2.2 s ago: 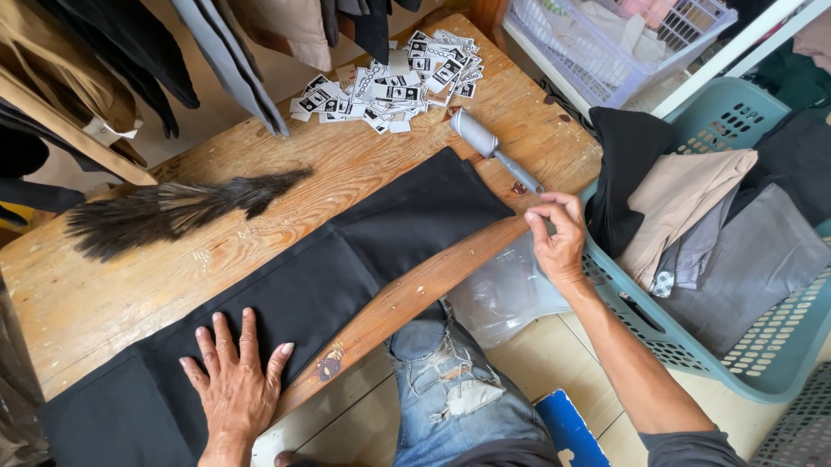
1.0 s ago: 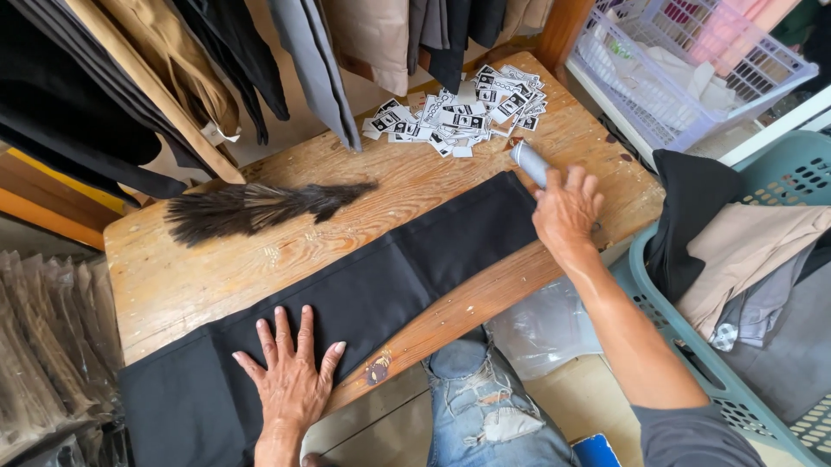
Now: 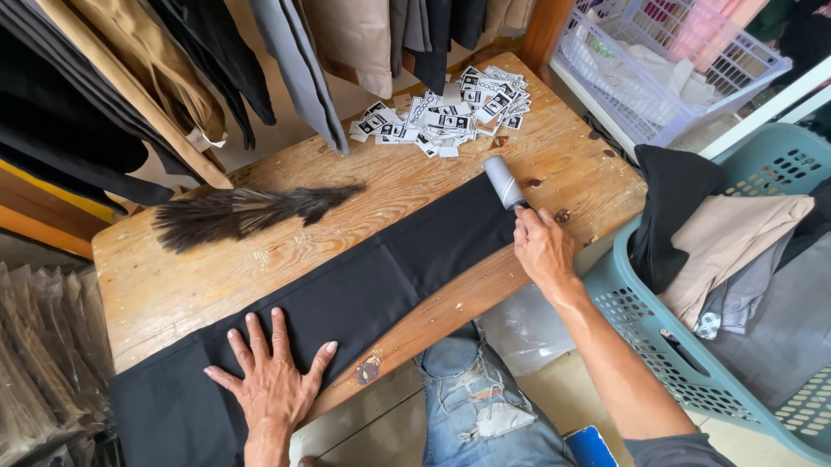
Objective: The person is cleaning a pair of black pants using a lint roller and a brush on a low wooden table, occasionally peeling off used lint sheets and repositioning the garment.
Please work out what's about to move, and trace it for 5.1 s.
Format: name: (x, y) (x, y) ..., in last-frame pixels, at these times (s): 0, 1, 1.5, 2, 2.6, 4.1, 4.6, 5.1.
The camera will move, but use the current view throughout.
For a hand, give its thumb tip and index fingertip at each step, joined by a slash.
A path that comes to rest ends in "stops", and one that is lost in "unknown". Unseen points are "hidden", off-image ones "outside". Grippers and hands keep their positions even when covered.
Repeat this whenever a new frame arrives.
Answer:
gray lint roller: (509, 191) (514, 219) (548, 219) (394, 315) (374, 291) (531, 181) (559, 177) (546, 187)
right hand: (521, 223)/(520, 212) (528, 254)/(526, 241) (559, 256)/(558, 246) (432, 345)/(417, 328) (406, 321)/(395, 305) (541, 209)/(539, 196) (557, 209)/(566, 191) (472, 246)/(472, 230)

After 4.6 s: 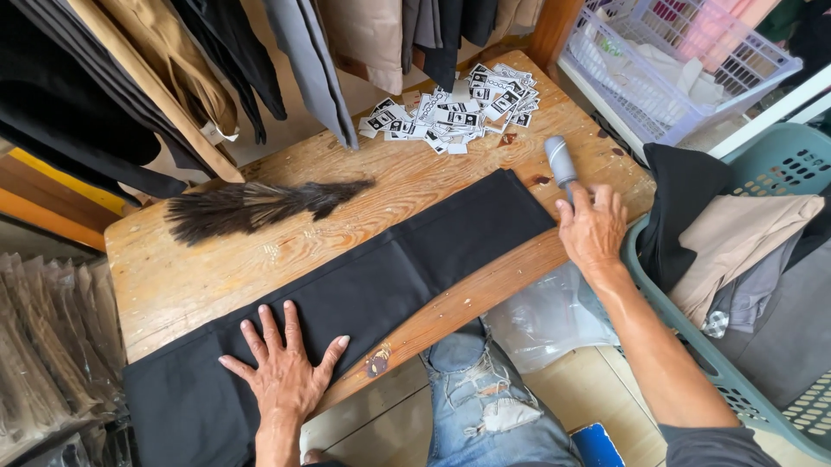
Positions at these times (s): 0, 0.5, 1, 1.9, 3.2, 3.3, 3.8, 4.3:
black pants: (348, 296) (345, 300) (343, 305) (316, 321) (309, 319) (311, 317) (310, 320) (305, 323)
gray lint roller: (565, 171) (551, 181) (551, 181) (551, 181) (551, 181) (551, 181) (549, 176) (398, 279)
left hand: (342, 337)/(285, 308) (347, 335)/(292, 306) (329, 336)/(282, 304) (312, 330)/(301, 330) (309, 350)/(317, 311) (335, 347)/(338, 331) (364, 355)/(343, 332) (351, 329)/(331, 296)
right hand: (562, 204)/(571, 186) (479, 240)/(479, 225) (426, 266)/(423, 238) (411, 277)/(426, 239) (426, 266)/(437, 232) (431, 262)/(439, 232) (541, 229)/(554, 205) (433, 316)/(422, 297)

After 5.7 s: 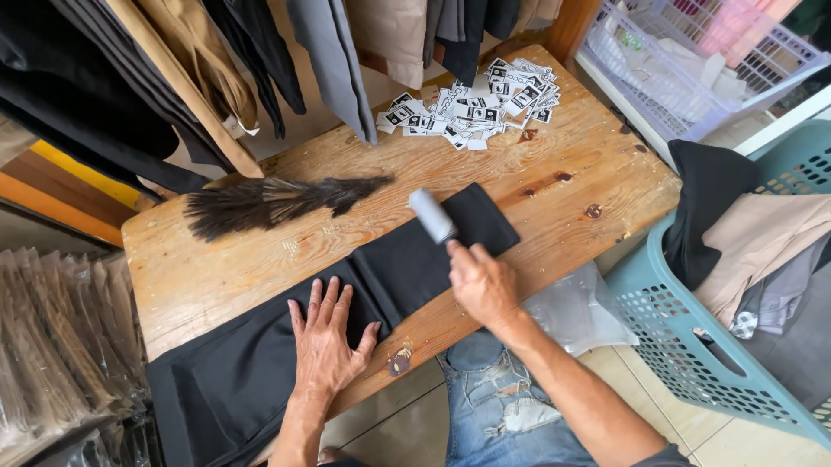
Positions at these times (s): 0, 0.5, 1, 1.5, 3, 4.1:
black pants: (327, 301) (327, 301) (327, 301) (327, 301) (343, 307) (369, 291)
gray lint roller: (439, 226) (408, 289) (406, 306) (547, 193) (496, 161) (509, 177)
left hand: (374, 326)/(345, 289) (375, 324)/(345, 287) (375, 322)/(346, 286) (377, 323)/(348, 287) (404, 331)/(371, 285) (371, 302)/(327, 282)
right hand: (458, 264)/(453, 244) (436, 327)/(427, 305) (440, 344)/(430, 325) (530, 230)/(543, 239) (514, 207)/(513, 195) (520, 219)/(532, 209)

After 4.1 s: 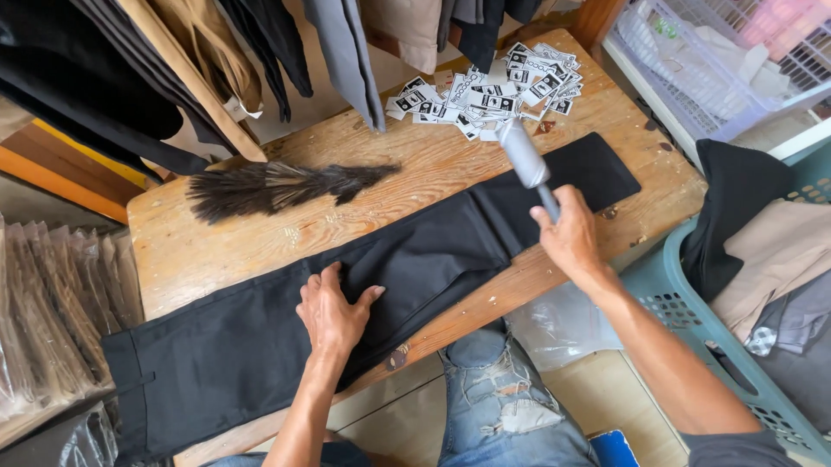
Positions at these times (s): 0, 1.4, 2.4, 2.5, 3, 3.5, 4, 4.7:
gray lint roller: (531, 169) (516, 185) (456, 231) (509, 210) (519, 226) (500, 236) (505, 249) (548, 195)
left hand: (378, 290)/(336, 267) (377, 312)/(344, 266) stops
right hand: (539, 212)/(553, 204) (518, 221)/(525, 207) (469, 271)/(463, 252) (513, 247)/(511, 233) (526, 263)/(524, 255) (514, 275)/(511, 263) (517, 290)/(515, 278) (554, 233)/(555, 220)

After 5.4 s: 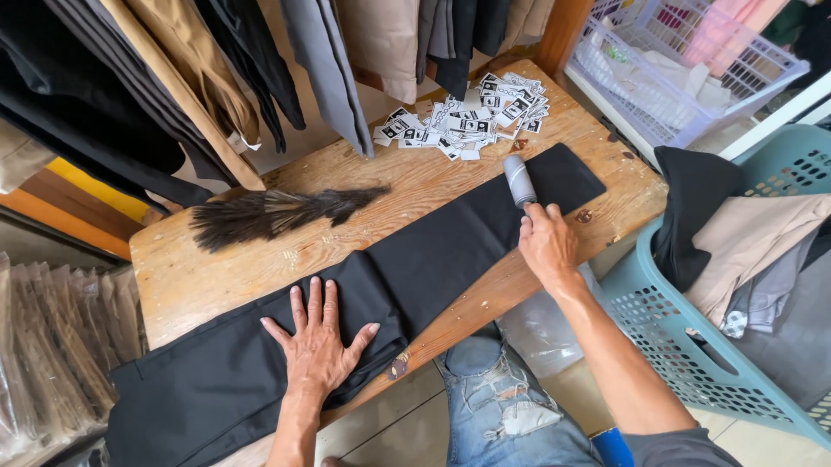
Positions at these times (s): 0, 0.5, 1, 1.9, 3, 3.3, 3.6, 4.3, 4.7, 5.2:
black pants: (361, 306) (361, 306) (361, 306) (399, 278) (422, 262) (425, 263) (424, 265) (403, 276) (394, 280) (388, 284)
gray lint roller: (523, 191) (526, 199) (437, 302) (475, 206) (491, 202) (491, 203) (490, 205) (482, 204) stops
left hand: (374, 325)/(327, 286) (371, 324)/(323, 286) (371, 323)/(323, 285) (412, 296)/(372, 258) (406, 234)/(392, 232) (404, 243)/(388, 238) (374, 267)/(358, 261) (243, 340)/(214, 337) (258, 311)/(248, 292) (285, 308)/(270, 285)
right hand: (527, 220)/(528, 207) (540, 233)/(534, 218) (470, 332)/(457, 314) (488, 235)/(500, 219) (493, 235)/(499, 224) (493, 236)/(500, 225) (492, 237)/(500, 226) stops

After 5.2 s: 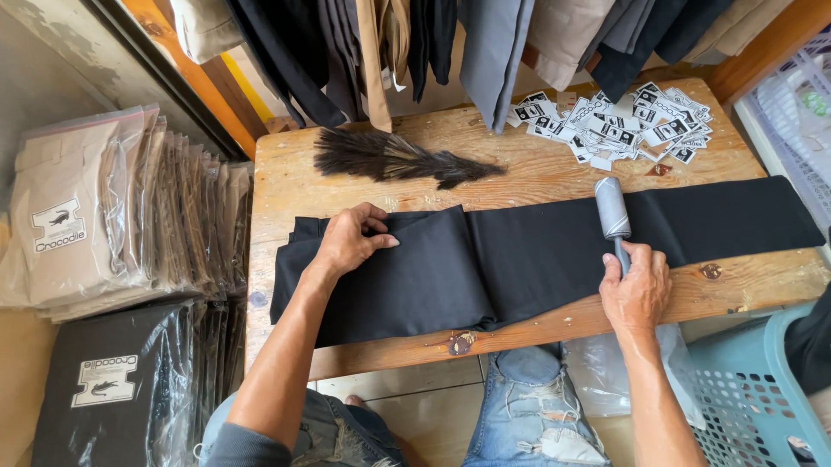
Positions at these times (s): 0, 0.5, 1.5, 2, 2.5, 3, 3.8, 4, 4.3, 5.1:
black pants: (500, 262) (498, 262) (497, 264) (497, 262) (500, 264) (501, 260) (509, 260) (511, 262) (512, 262) (524, 260)
left hand: (392, 246)/(385, 220) (381, 230)/(381, 219) (368, 236)/(379, 219) (365, 236)/(379, 218) (367, 262)/(362, 250) (390, 234)/(374, 195) (503, 303)/(504, 290) (502, 300)/(509, 286) (498, 300)/(504, 284) (507, 350)/(505, 333)

